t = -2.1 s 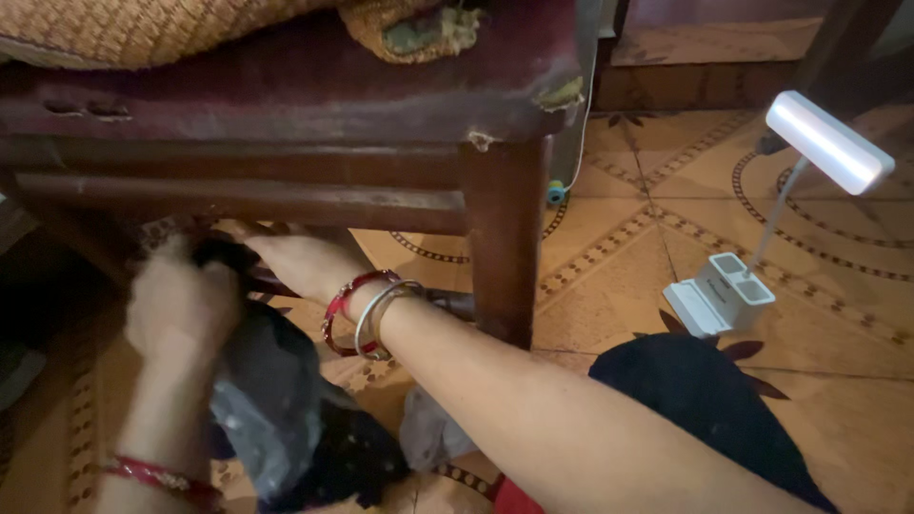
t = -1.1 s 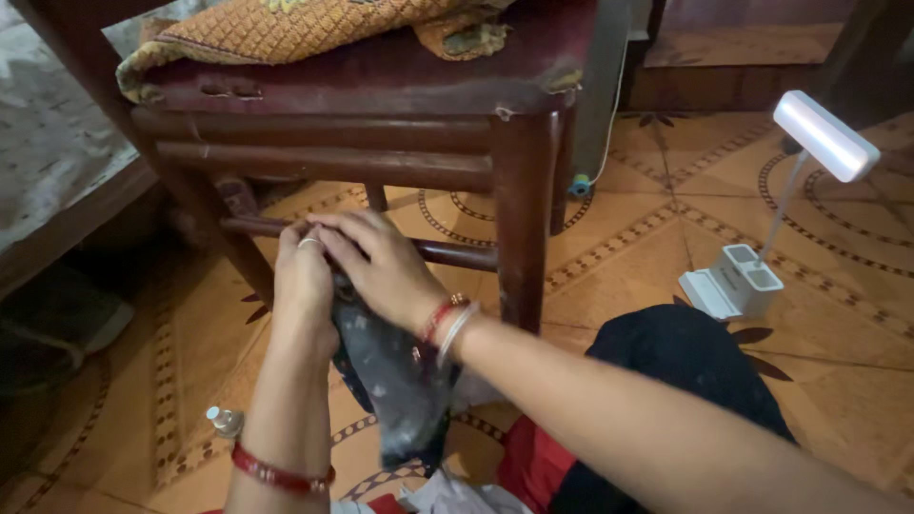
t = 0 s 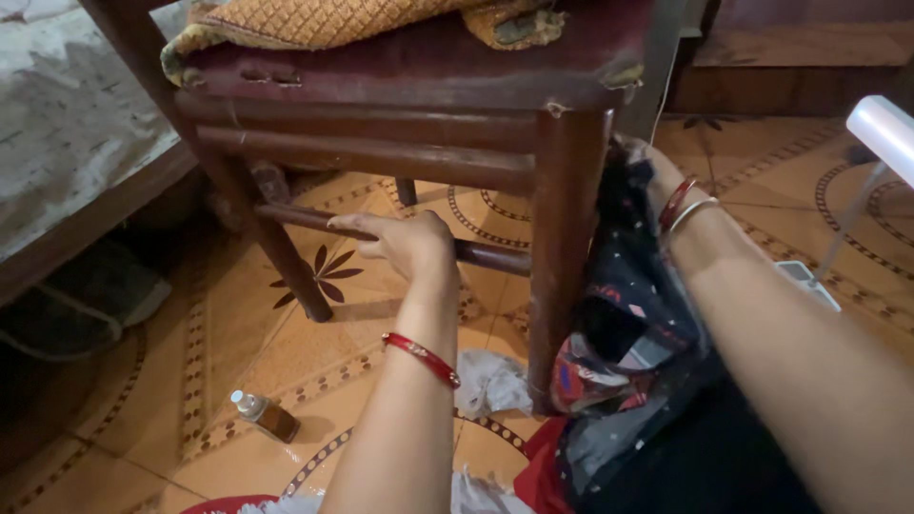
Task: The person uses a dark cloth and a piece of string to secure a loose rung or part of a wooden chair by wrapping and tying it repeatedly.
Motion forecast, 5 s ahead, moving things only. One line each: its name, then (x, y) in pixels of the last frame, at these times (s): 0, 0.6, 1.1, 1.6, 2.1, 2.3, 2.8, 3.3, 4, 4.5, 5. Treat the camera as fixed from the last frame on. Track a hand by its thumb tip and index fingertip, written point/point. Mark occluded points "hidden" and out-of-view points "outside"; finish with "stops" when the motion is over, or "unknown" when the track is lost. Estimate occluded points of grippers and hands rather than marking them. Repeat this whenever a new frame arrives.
dark patterned cloth: (636, 307) (541, 273) (480, 316) (393, 348) (436, 318) (470, 321) (452, 342) (378, 342) (315, 376) (366, 361) (347, 370)
wooden chair with maroon seat: (400, 128) (427, 144) (434, 149) (367, 142) (333, 133) (342, 127) (319, 148) (319, 148) (317, 145) (306, 144) (305, 150)
left hand: (420, 223)/(329, 221) (355, 209)/(291, 197) (307, 192)/(330, 205) (81, 207)/(126, 183) (134, 199)/(114, 191) (160, 190)/(129, 181) (226, 283)/(198, 278) (257, 271)/(275, 254) (186, 284)/(161, 267) (312, 242)/(292, 219) (296, 227)/(269, 227)
right hand: (617, 140)/(604, 158) (529, 207)/(513, 188) (472, 234)/(445, 232) (369, 239)/(355, 249) (376, 172)/(399, 171) (405, 212)/(407, 191) (411, 228)/(386, 217) (277, 239)/(255, 231) (348, 219)/(379, 236) (353, 208)/(384, 234) (345, 202)/(369, 225)

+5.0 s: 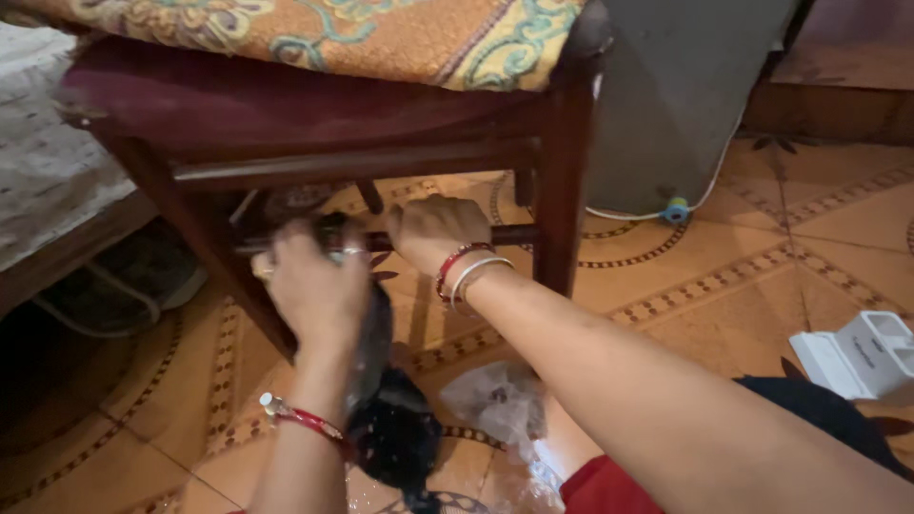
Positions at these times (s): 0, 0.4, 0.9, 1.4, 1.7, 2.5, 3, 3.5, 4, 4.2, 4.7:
dark patterned cloth: (378, 378) (391, 347) (403, 371) (338, 348) (378, 347) (350, 357) (441, 360) (340, 342) (439, 360) (391, 345) (402, 346)
wooden chair with maroon seat: (357, 150) (365, 140) (357, 142) (351, 143) (353, 140) (348, 141) (342, 147) (342, 130) (346, 145) (350, 139) (355, 131)
left hand: (342, 229)/(316, 225) (336, 247)/(327, 221) (393, 255)/(372, 215) (276, 216)/(259, 194) (345, 230)/(325, 209) (282, 226)/(255, 223) (409, 247)/(389, 220) (281, 223)/(257, 213) (398, 243)/(389, 218) (330, 215)/(308, 198) (378, 224)/(364, 205)
right hand: (393, 207)/(413, 231) (391, 195)/(395, 193) (380, 201)/(405, 224) (386, 194)/(389, 193) (392, 183)/(406, 201) (395, 181)/(397, 193) (394, 183)/(401, 196) (398, 177)/(398, 200) (399, 192)/(398, 209) (396, 212)/(415, 235) (384, 204)/(394, 226)

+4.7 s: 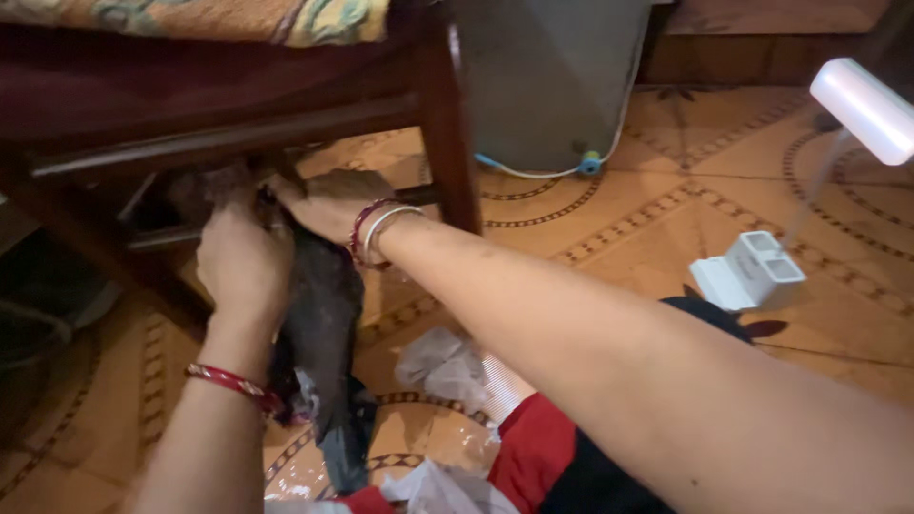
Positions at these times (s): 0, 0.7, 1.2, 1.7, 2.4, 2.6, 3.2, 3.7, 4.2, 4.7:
dark patterned cloth: (321, 328) (273, 324) (371, 334) (296, 338) (354, 292) (359, 297) (204, 307) (319, 301) (269, 301) (256, 318)
wooden chair with maroon seat: (236, 114) (242, 113) (226, 122) (224, 117) (228, 117) (217, 121) (206, 111) (201, 110) (201, 115) (226, 120)
left hand: (275, 208)/(258, 191) (180, 217)/(149, 236) (306, 215)/(299, 192) (255, 225)/(231, 216) (338, 160)/(371, 120) (313, 153)/(334, 110) (85, 201)/(56, 175) (285, 195)/(274, 134) (135, 209)/(112, 164) (168, 230)/(125, 212)
right hand: (277, 187)/(298, 210) (292, 184)/(284, 171) (284, 163)/(288, 167) (278, 168)/(301, 181) (322, 183)/(306, 164) (323, 189)/(322, 177) (312, 184)/(292, 190) (301, 194)/(311, 184) (309, 191)/(294, 196) (309, 199)/(309, 200)

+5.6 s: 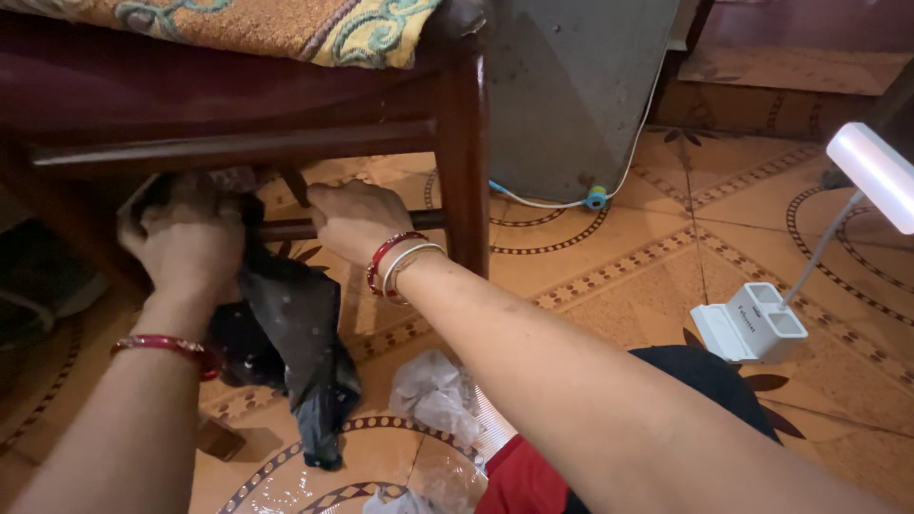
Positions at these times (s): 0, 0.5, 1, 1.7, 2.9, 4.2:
dark patterned cloth: (286, 328) (343, 337) (288, 330) (360, 325) (296, 313) (313, 314)
left hand: (228, 204)/(207, 181) (318, 221)/(303, 190) (221, 216)/(194, 179) (313, 217)/(304, 195) (218, 211)/(197, 177) (236, 225)/(216, 200)
right hand: (323, 211)/(320, 208) (331, 182)/(322, 170) (312, 166)/(314, 167) (298, 193)/(315, 198) (290, 217)/(314, 202) (296, 221)/(306, 183)

